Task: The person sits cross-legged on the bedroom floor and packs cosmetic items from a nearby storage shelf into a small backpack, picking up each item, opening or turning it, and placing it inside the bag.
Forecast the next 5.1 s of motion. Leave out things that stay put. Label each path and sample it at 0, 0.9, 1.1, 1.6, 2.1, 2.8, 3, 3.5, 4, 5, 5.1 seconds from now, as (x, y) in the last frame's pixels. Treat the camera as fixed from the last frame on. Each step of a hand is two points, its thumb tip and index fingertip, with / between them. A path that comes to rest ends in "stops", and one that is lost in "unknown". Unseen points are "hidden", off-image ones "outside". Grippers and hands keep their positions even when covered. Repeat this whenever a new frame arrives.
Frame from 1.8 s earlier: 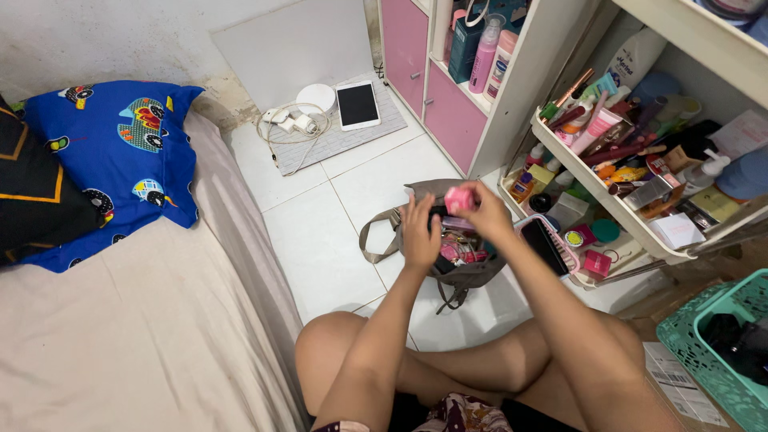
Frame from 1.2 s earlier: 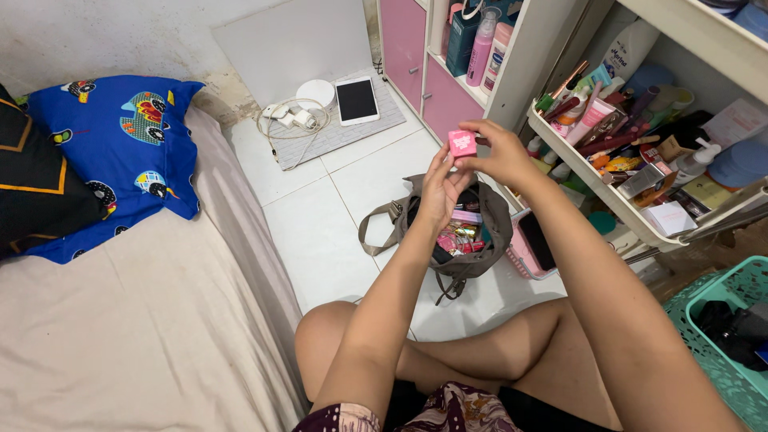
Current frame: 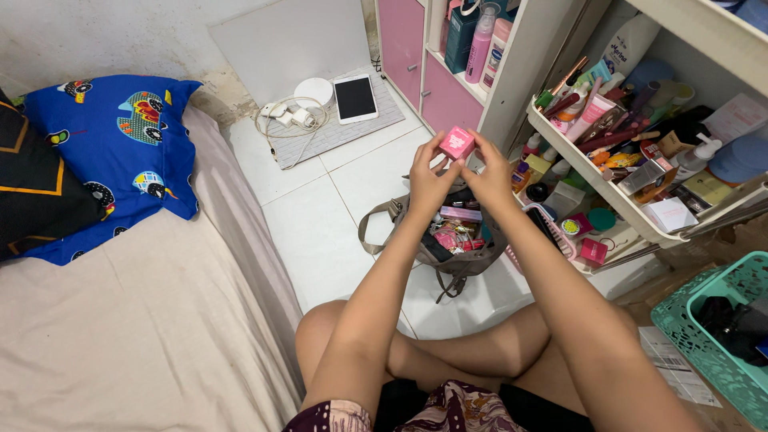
small pink cosmetic box: (457, 143) (463, 159) (457, 158) (457, 160) (460, 162) (462, 165) (462, 166) (462, 165) (486, 158) (682, 95) (698, 103)
left hand: (461, 162)/(442, 132) (452, 174)/(457, 137) (447, 172)/(452, 137) (446, 175)/(451, 140) (455, 179)/(457, 137) (455, 180)/(462, 148) (455, 180)/(462, 147) (453, 179)/(461, 136) (492, 167)/(479, 129) (661, 112)/(677, 70) (670, 105)/(703, 74)
right hand: (459, 165)/(470, 130) (462, 176)/(466, 139) (461, 177)/(462, 139) (461, 177)/(461, 142) (464, 182)/(468, 142) (466, 181)/(470, 145) (469, 182)/(469, 147) (470, 180)/(466, 146) (484, 170)/(496, 144) (678, 116)/(697, 92) (689, 119)/(707, 101)

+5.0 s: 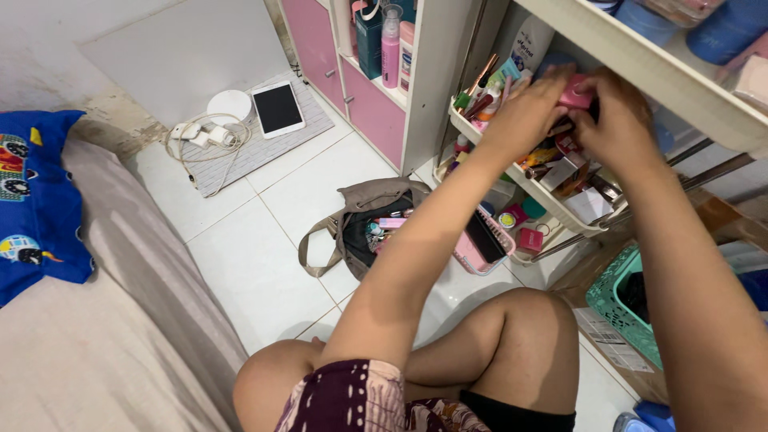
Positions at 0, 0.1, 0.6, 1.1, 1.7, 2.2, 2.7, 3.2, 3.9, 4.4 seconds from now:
small pink cosmetic box: (577, 92) (592, 97) (586, 113) (580, 120) (574, 128) stops
left hand: (560, 111)/(568, 70) (568, 103)/(591, 72) (572, 121)/(573, 110) (537, 108)/(549, 79) (382, 143)/(360, 95) (375, 160)/(361, 118) (369, 222)/(357, 192) (369, 229)/(358, 199) (361, 230)/(356, 201) (362, 242)/(356, 210)
right hand: (574, 116)/(586, 92) (585, 116)/(597, 97) (580, 126)/(592, 125) (550, 97)/(567, 78) (373, 144)/(386, 102) (371, 160)/(383, 123) (372, 227)/(374, 202) (373, 238)/(371, 217) stops

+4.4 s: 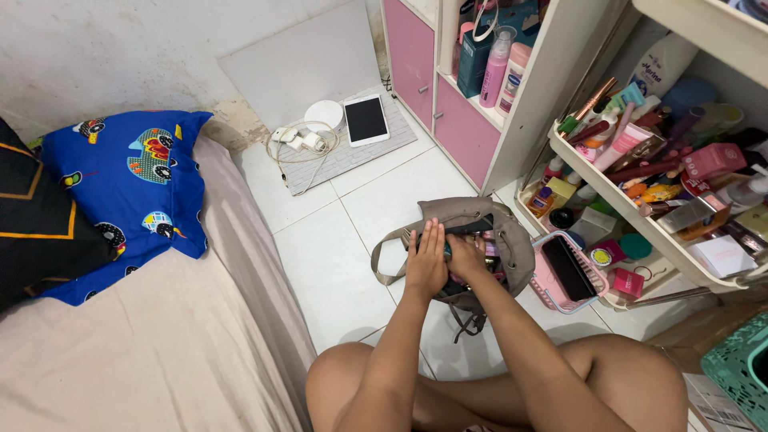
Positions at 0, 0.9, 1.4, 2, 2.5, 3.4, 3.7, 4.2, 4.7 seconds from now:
small teal dropper bottle with white cap: (448, 251) (481, 220) (501, 171) (501, 173) (494, 176) (483, 166) (479, 165) (499, 166) (515, 184)
left hand: (440, 258)/(438, 225) (487, 243)/(469, 209) (494, 191)/(502, 175) (486, 193)/(500, 178) (488, 201)/(486, 182) (462, 169)/(452, 152) (469, 148)/(460, 129) (477, 160)/(476, 143) (506, 199)/(516, 192)
right hand: (444, 256)/(446, 237) (477, 228)/(480, 208) (503, 150)/(498, 135) (503, 150)/(495, 140) (508, 153)/(497, 144) (508, 167)/(508, 154) (490, 187)/(491, 174) (524, 168)/(522, 160) (519, 159)/(516, 147)

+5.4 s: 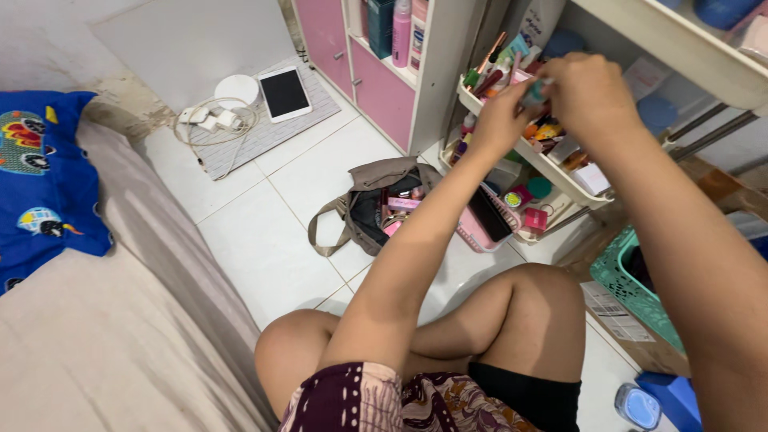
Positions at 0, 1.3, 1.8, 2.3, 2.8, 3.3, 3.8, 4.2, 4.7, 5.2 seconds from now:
small teal dropper bottle with white cap: (535, 92) hidden hidden hidden hidden hidden (581, 163) (583, 162) (584, 161) (585, 156)

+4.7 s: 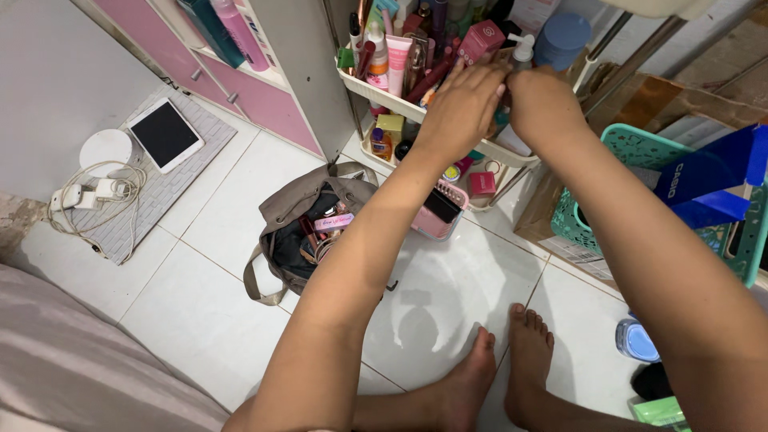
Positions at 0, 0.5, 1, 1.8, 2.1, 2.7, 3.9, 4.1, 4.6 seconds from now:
small teal dropper bottle with white cap: (500, 118) (502, 110) (503, 102) stops
slim mauve lip gloss tube: hidden hidden hidden hidden hidden hidden (325, 147) (321, 148) (304, 140)
left hand: (498, 90)/(505, 68) (406, 102)/(395, 57) (309, 149)/(267, 111) (298, 157)/(268, 125) (318, 188)/(301, 158) (319, 229)/(306, 211) (323, 174)/(340, 159) (319, 168)/(343, 153) (302, 163)/(336, 147)
right hand: (519, 103)/(517, 97) (421, 90)/(431, 71) (260, 160)/(235, 109) (274, 166)/(263, 125) (297, 199)/(286, 161) (334, 223)/(327, 216) (299, 121)/(291, 107) (287, 127)/(280, 111) (267, 120)/(260, 105)

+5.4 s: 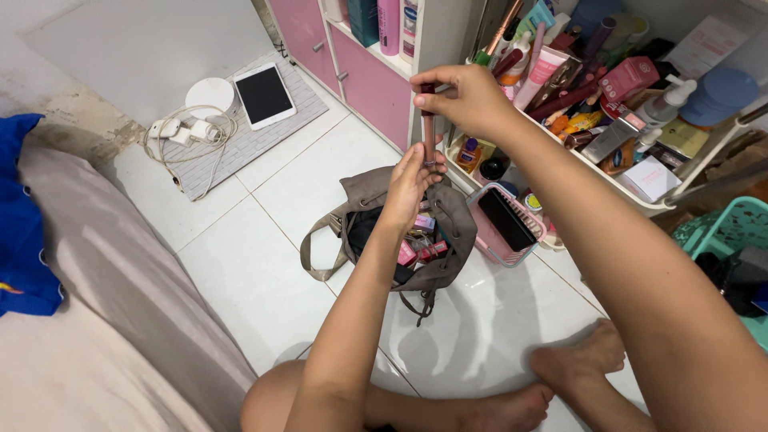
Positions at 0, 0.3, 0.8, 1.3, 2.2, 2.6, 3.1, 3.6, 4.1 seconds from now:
slim mauve lip gloss tube: (428, 126) (443, 123) (445, 126) (404, 111) (352, 92) (359, 84) (432, 107) (442, 126) (449, 113)
left hand: (417, 146)/(439, 140) (430, 138)/(450, 141) (431, 130)/(471, 151) (375, 133)/(397, 134) (416, 132)/(429, 135) (381, 119)/(400, 115) (419, 103)/(447, 124) (429, 132)/(457, 133) (439, 120)/(464, 120)
right hand: (419, 104)/(415, 84) (437, 90)/(434, 73) (433, 94)/(436, 72) (347, 94)/(347, 75) (339, 78)/(337, 80) (352, 80)/(342, 78) (422, 66)/(416, 54) (441, 89)/(436, 74) (447, 79)/(438, 67)

